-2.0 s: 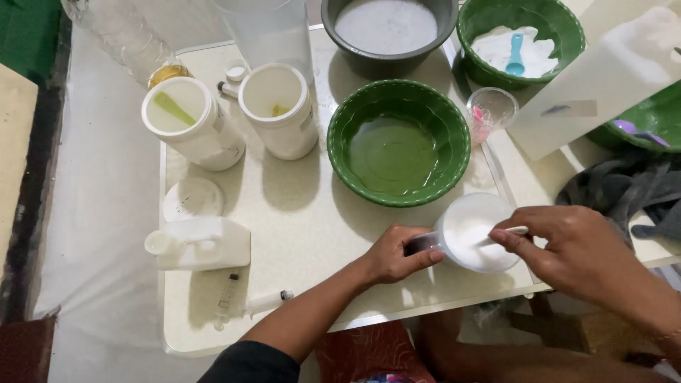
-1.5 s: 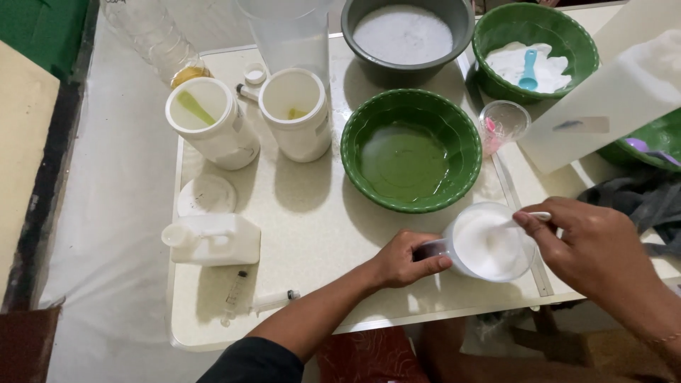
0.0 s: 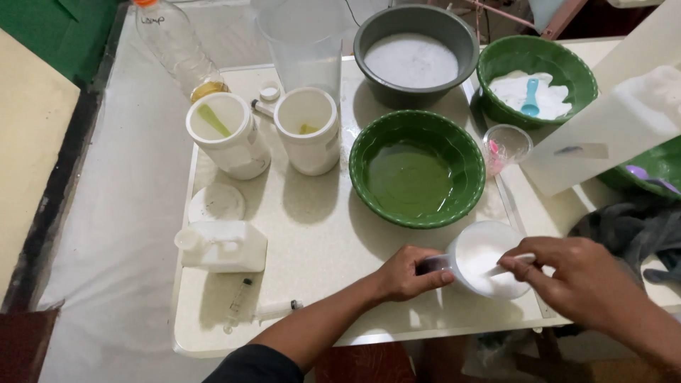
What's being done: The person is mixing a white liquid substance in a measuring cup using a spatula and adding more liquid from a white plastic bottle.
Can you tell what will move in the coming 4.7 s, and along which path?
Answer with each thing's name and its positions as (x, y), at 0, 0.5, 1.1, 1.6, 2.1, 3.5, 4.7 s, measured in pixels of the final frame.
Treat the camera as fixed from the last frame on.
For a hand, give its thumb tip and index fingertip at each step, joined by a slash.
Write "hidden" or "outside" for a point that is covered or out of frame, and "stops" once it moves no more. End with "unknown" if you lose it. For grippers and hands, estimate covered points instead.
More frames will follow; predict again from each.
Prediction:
white spatula with yellow blade: (503, 268) (501, 247) (508, 242) (519, 259) (495, 259) (506, 247) (517, 240)
right hand: (507, 266)/(505, 269) (507, 250)/(503, 245) (514, 243)/(511, 238) (528, 249)/(532, 249) (502, 269)/(491, 258) (513, 253)/(506, 243) (523, 241)/(525, 237)

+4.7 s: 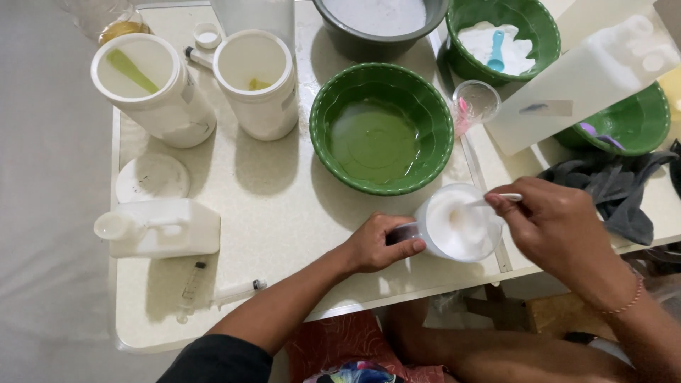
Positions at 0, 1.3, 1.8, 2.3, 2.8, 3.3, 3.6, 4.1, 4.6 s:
white spatula with yellow blade: (484, 202) (471, 222) (472, 212) (482, 206) (482, 212) (533, 208) (497, 227) (499, 207) (496, 212)
left hand: (424, 245)/(406, 252) (423, 245)/(419, 248) (425, 248)/(412, 253) (425, 247)/(412, 253) (426, 247)/(408, 251) (425, 247)/(415, 250) stops
right hand: (490, 202)/(492, 198) (475, 226)/(468, 220) (478, 217)/(473, 211) (490, 204)/(488, 200) (490, 206)/(489, 206) (576, 186)/(561, 197) (517, 213)/(520, 216) (519, 200)/(521, 201) (515, 190)/(520, 218)

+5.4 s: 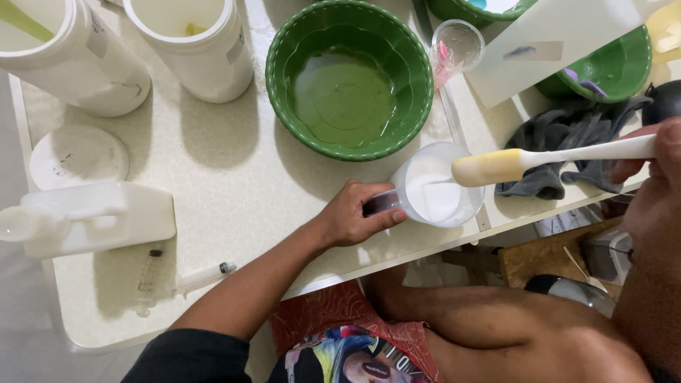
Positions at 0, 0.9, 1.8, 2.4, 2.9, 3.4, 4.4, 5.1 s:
white spatula with yellow blade: (559, 156) (468, 161) stops
tall white plastic jug with tape label: (551, 33) (550, 44) (615, 189) (554, 227) (554, 232) (554, 233) (616, 48) (575, 21)
clear plastic measuring cup with handle: (441, 185) (440, 184) (437, 179) stops
right hand: (672, 124)/(631, 152) (537, 39)/(597, 22) (599, 223)/(629, 151) (548, 244)/(555, 165) (545, 249)/(559, 170) (543, 249)/(558, 169) (581, 61)/outside (554, 41)/(640, 5)

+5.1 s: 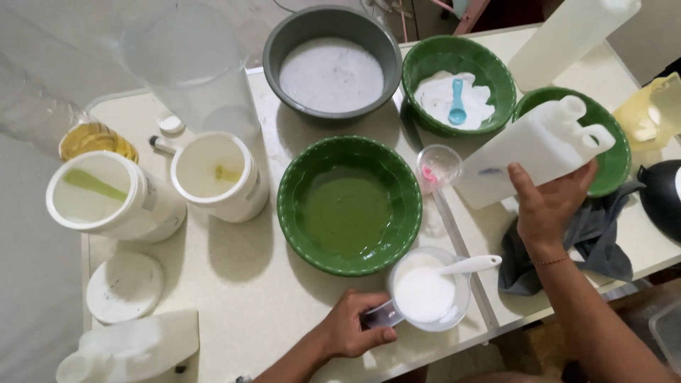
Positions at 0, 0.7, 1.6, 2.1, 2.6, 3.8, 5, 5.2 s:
white spatula with yellow blade: (458, 267) (455, 260) (441, 269) (451, 288) (448, 294) (447, 281) (450, 278) (443, 277)
clear plastic measuring cup with handle: (428, 288) (420, 275) (425, 284) (428, 287) stops
left hand: (397, 334)/(386, 328) (382, 302)/(382, 307) (390, 319)/(383, 320) (393, 324)/(387, 323) stops
right hand: (516, 165)/(580, 141) (474, 262)/(490, 232) (451, 267)/(445, 261) (458, 290)/(457, 277) (452, 292)/(451, 287) (460, 275)/(458, 280) (461, 273)/(458, 272) (455, 276)/(453, 267)

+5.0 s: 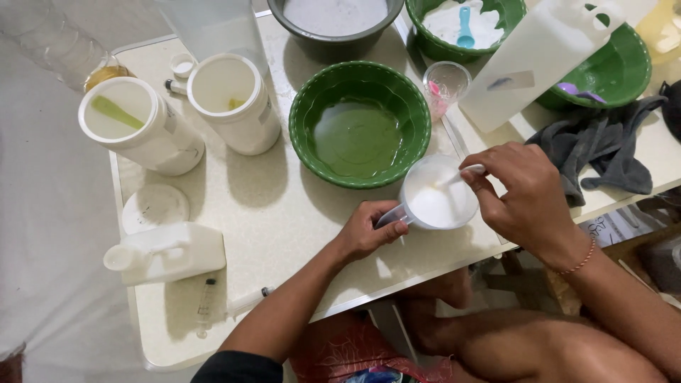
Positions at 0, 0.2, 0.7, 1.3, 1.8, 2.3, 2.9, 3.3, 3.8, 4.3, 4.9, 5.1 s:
right hand: (468, 171)/(465, 170) (461, 171)/(460, 164) (459, 179)/(456, 174) (458, 178)/(455, 175) (466, 173)/(461, 171) (459, 171)/(456, 163) (459, 173)/(454, 167) (467, 172)/(463, 170) (462, 170)/(460, 165) (460, 179)/(458, 183) (459, 179)/(458, 178) (461, 181)/(463, 183)

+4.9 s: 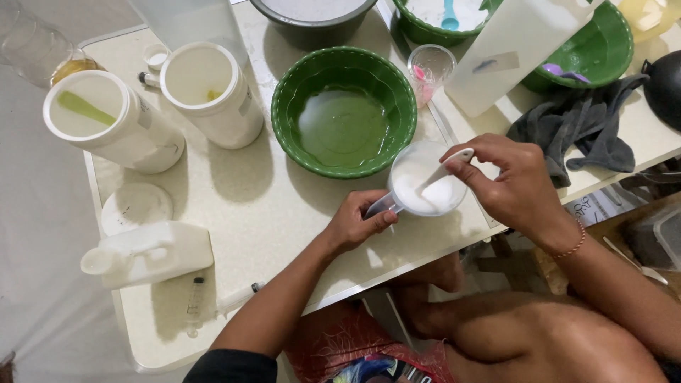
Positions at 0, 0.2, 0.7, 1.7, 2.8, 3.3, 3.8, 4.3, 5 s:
white spatula with yellow blade: (439, 173) (445, 172) (449, 156) (428, 168) (425, 170) (439, 163) (440, 174) (423, 172) (423, 165)
right hand: (446, 164)/(444, 163) (447, 165)/(450, 168) (462, 144)/(462, 144) (441, 164)/(442, 160) (429, 170)/(429, 171) (448, 162)/(459, 161) (447, 172)/(461, 171) (431, 175)/(433, 173) (434, 168)/(442, 164)

